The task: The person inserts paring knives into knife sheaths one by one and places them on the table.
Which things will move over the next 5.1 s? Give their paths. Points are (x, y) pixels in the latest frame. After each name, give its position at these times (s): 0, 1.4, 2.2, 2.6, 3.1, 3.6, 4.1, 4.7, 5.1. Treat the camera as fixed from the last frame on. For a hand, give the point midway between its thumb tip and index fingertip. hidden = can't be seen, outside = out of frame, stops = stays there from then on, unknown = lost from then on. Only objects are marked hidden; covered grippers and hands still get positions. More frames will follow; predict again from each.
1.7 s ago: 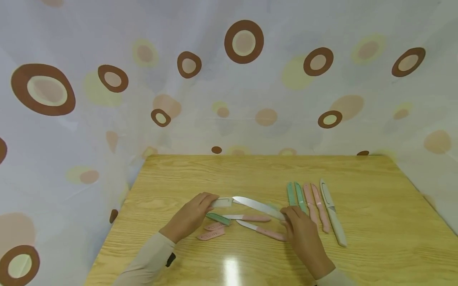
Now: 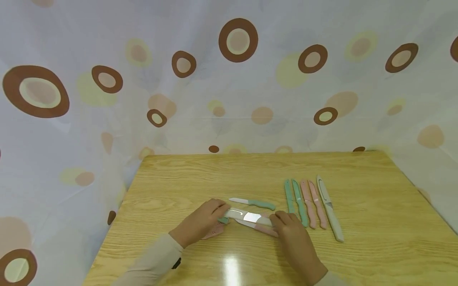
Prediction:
large gray-handled knife: (263, 220) (262, 223) (343, 206) (346, 211) stops
gray knife sheath: (229, 213) (239, 215) (330, 187) (336, 192) stops
green knife sheath: (222, 219) (222, 219) (222, 219) (222, 219) (222, 219) (222, 219) (218, 218) (219, 216) (218, 207)
left hand: (232, 212) (235, 209) (218, 212) (221, 206) (221, 208) (221, 214) (221, 215) (222, 214) (222, 206)
right hand: (279, 222) (274, 223) (347, 210) (348, 216) (346, 219) (336, 212) (302, 235) (293, 243) (290, 242)

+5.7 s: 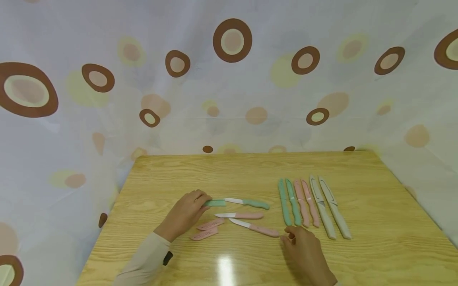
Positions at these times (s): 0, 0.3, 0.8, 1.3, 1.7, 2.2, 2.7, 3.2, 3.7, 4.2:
green paring knife: (248, 203) (248, 203) (248, 203) (247, 202) (248, 202) (249, 198) (249, 194) (251, 207) (251, 209) (243, 212)
green knife sheath: (215, 203) (214, 205) (216, 207) (216, 207) (216, 207) (216, 205) (216, 203) (216, 202) (216, 202) (224, 209)
right hand: (286, 232) (278, 217) (261, 204) (259, 203) (258, 207) (260, 204) (262, 197) (262, 213) (262, 214) (255, 216)

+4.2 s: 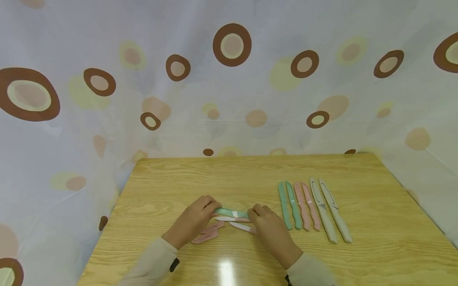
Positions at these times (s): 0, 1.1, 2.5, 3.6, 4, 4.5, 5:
green paring knife: (243, 214) (266, 207) (345, 207) stops
green knife sheath: (223, 211) (250, 198) (336, 193) stops
left hand: (224, 208) (220, 212) (210, 224) (219, 222) (219, 221) (216, 221) (211, 216)
right hand: (255, 219) (279, 213) (353, 217) (325, 214) (320, 221) (316, 224) (310, 226)

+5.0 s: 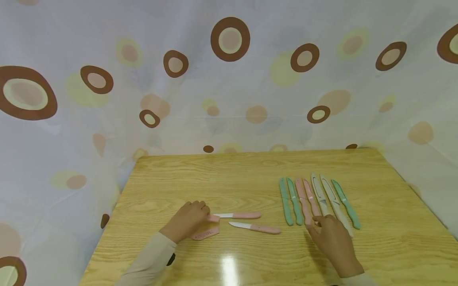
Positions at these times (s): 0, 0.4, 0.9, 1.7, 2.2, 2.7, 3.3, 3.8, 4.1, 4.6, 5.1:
pink paring knife: (255, 227) (255, 227) (255, 227) (255, 227) (253, 217) (256, 214) (252, 216) (245, 219) (243, 217) (243, 218) (268, 215)
pink knife sheath: (210, 218) (215, 201) (217, 199) (217, 201) (217, 202) (216, 202) (218, 209) (227, 215) (228, 215) (228, 216) (251, 207)
left hand: (211, 213) (218, 199) (220, 197) (220, 200) (222, 201) (220, 201) (222, 206) (230, 215) (230, 215) (229, 216) (229, 211)
right hand: (311, 222) (295, 216) (269, 223) (263, 226) (261, 219) (265, 216) (263, 216) (255, 218) (254, 217) (254, 218) (280, 218)

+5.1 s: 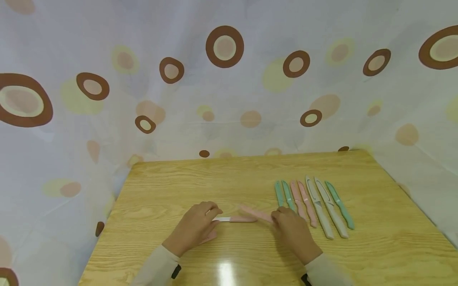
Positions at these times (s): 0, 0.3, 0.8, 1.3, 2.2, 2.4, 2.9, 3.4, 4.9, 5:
pink paring knife: (265, 217) (320, 200) (353, 204) stops
pink knife sheath: (248, 210) (308, 187) (344, 190) stops
pink knife sheath: (206, 238) (206, 238) (206, 238) (206, 238) (206, 235) (206, 235) (207, 236) (208, 234) (206, 216) (206, 216)
left hand: (226, 214) (220, 225) (219, 229) (218, 231) (216, 227) (218, 227) (212, 234) (212, 231) (212, 214) (212, 215)
right hand: (276, 220) (324, 204) (357, 212) (355, 210) (308, 214) (293, 223) (277, 233) (274, 238) (247, 220) (243, 219)

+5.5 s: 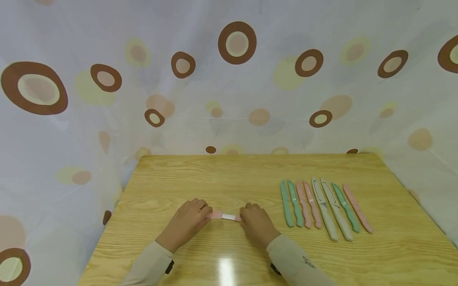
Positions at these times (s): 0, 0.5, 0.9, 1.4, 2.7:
pink paring knife: (238, 218) (240, 219) (243, 213) (253, 216) (239, 224)
pink knife sheath: (213, 214) (212, 216) (214, 216) (214, 213) (225, 222)
left hand: (217, 213) (216, 214) (218, 214) (219, 213) (230, 219)
right hand: (246, 218) (247, 217) (250, 213) (259, 216) (249, 223)

